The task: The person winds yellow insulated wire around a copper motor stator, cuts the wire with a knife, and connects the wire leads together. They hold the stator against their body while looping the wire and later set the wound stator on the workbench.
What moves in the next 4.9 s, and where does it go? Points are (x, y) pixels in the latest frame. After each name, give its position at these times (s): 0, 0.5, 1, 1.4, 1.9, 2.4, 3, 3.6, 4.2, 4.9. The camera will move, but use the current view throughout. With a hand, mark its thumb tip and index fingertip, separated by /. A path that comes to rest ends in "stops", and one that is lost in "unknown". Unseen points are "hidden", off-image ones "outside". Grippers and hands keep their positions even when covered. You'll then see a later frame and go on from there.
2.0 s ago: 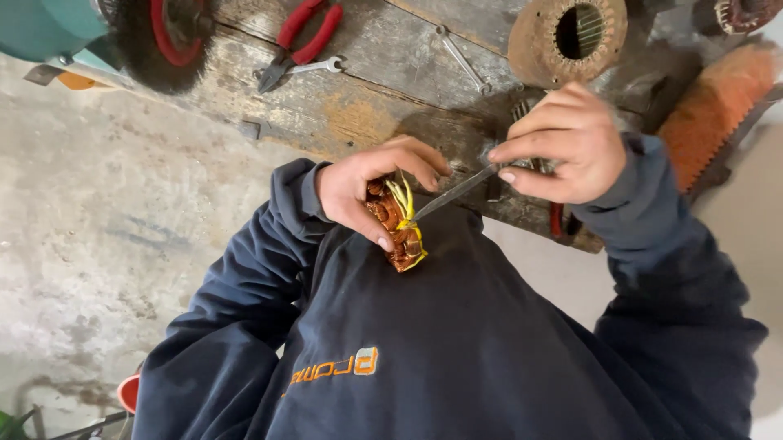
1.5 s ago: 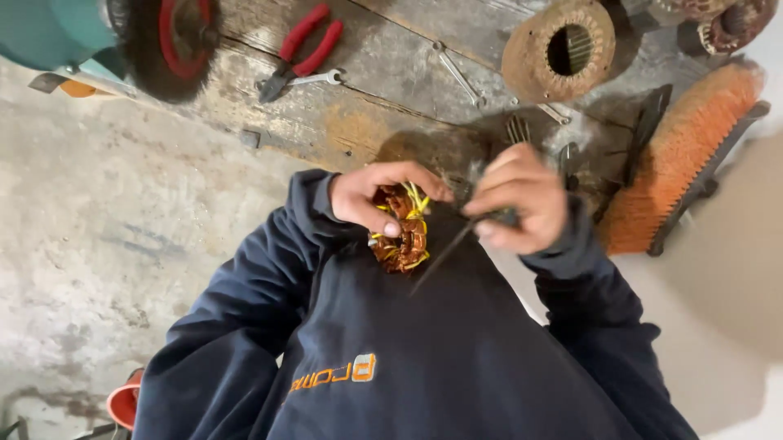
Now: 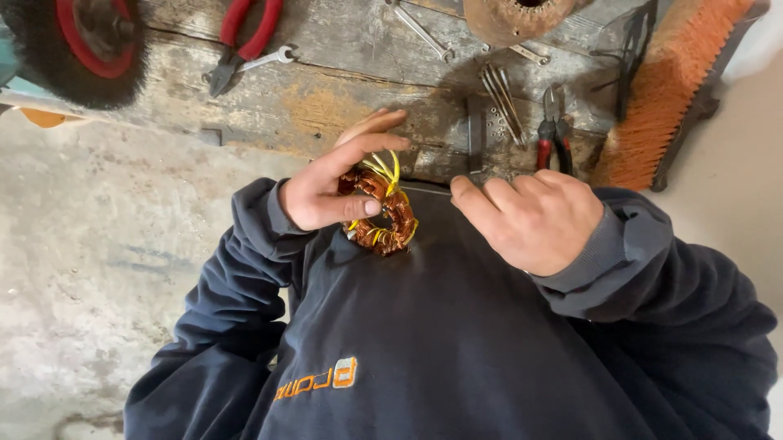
left hand: (381, 213)/(403, 143) (378, 207)/(400, 141) (380, 227)/(400, 180) (377, 232)/(401, 184) (367, 211)/(401, 160) (343, 199)/(401, 154) (359, 202)/(406, 170) (350, 202)/(397, 155) (356, 202)/(399, 167) (357, 207)/(394, 181)
right hand: (481, 204)/(460, 181) (474, 205)/(453, 176) (466, 193)/(465, 180) (457, 204)/(456, 192) (471, 211)/(454, 183) (460, 189)/(463, 172) (461, 209)/(453, 200) (454, 203)/(454, 176) (454, 192)/(451, 175) (448, 200)/(447, 182)

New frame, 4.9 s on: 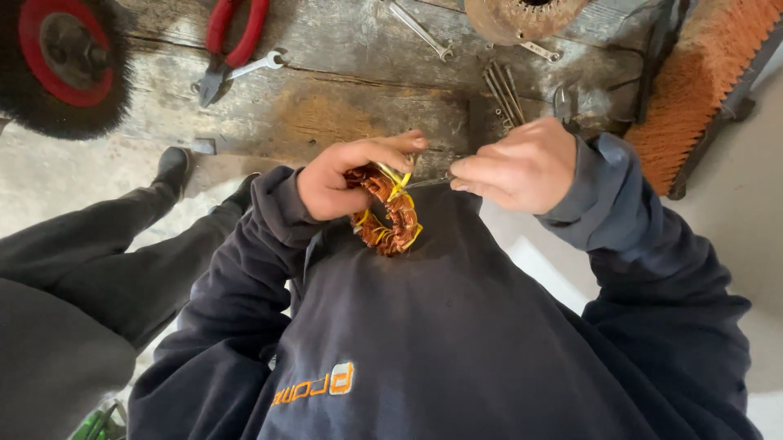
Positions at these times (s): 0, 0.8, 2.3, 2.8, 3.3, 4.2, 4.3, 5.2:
copper stator coil with yellow wire: (385, 209) (387, 212) (382, 219) (389, 214) (390, 211) (390, 218) (391, 219) (391, 226)
small dark-handled knife: (453, 177) (456, 185) (450, 193) (450, 191) (466, 190) (455, 192) (452, 196) (442, 207)
left hand: (364, 197)/(404, 173) (363, 196)/(412, 168) (355, 203)/(416, 175) (359, 196)/(415, 174) (359, 197)/(415, 167) (360, 201)/(423, 173) (360, 203)/(427, 174) (394, 211)/(439, 181)
right hand: (459, 194)/(459, 176) (458, 199)/(467, 178) (455, 202)/(448, 202) (452, 207)/(450, 197) (465, 201)/(467, 176) (457, 201)/(452, 191) (456, 202)/(448, 196) (443, 214)/(446, 200)

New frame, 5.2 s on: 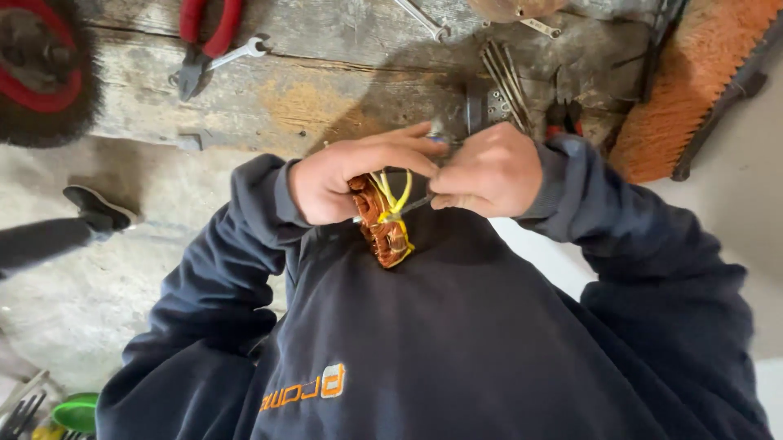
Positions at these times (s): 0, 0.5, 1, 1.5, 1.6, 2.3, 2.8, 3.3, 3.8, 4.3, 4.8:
copper stator coil with yellow wire: (382, 220) (389, 220) (391, 221) (384, 202) (386, 202) (384, 202) (387, 203) (398, 206) (397, 192) (368, 175) (373, 234)
small dark-handled knife: (432, 198) (432, 193) (442, 204) (449, 115) (427, 123) (411, 108) stops
thin yellow binding strand: hidden hidden hidden hidden hidden hidden hidden (433, 199) (450, 212) (443, 170) (433, 208)
left hand: (386, 204)/(428, 171) (374, 206)/(431, 177) (373, 204)/(427, 175) (357, 194)/(408, 144) (354, 193)/(403, 137) (350, 194)/(397, 134) (361, 193)/(408, 142) (372, 186)/(414, 137) (382, 174)/(410, 126) (355, 153)/(352, 127) (384, 201)/(352, 211)
right hand: (437, 205)/(440, 190) (433, 194)/(440, 186) (444, 205)/(445, 187) (453, 126)/(450, 117) (432, 128)/(425, 114) (409, 185)/(413, 174) (419, 209)/(433, 191) (468, 218)/(459, 214) (447, 213)/(464, 216) (547, 275)/(540, 264) (456, 208)/(503, 193)

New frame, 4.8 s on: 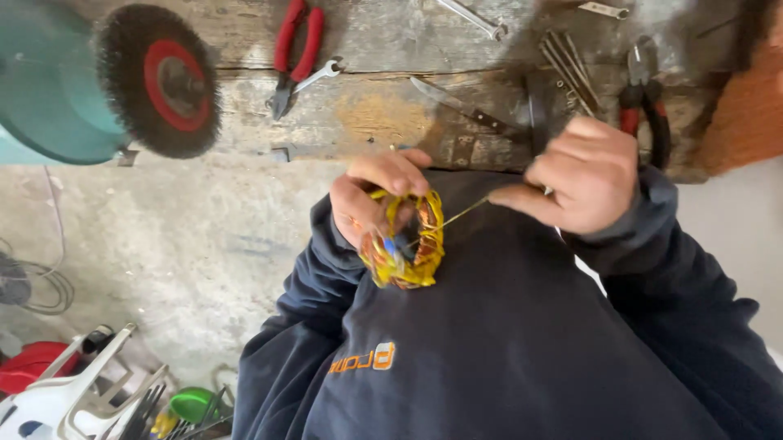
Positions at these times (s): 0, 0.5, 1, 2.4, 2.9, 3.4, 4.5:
copper stator coil with yellow wire: (403, 236) (413, 198) (415, 143) (398, 112) (414, 156) (394, 153) (428, 204)
thin yellow binding strand: (466, 210) hidden hidden (416, 126) (474, 148) (379, 119) (394, 139)
left hand: (413, 205)/(382, 215) (408, 164)/(394, 162) (395, 143)/(382, 118) (387, 127)/(364, 112) (387, 159)/(395, 154) (387, 159)/(390, 145) (396, 214)/(409, 216)
right hand: (490, 210)/(540, 193) (537, 127)/(532, 74) (440, 185)/(435, 109) (425, 142)/(427, 160) (520, 116)/(555, 128) (407, 159)/(430, 143) (366, 135)/(379, 119)

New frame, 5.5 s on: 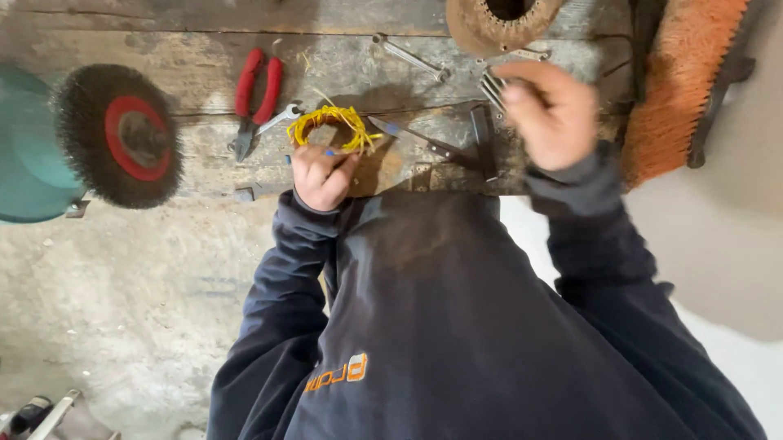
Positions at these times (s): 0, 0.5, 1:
left hand: (352, 162)/(353, 159) (347, 184)/(355, 163) (328, 194)/(334, 177)

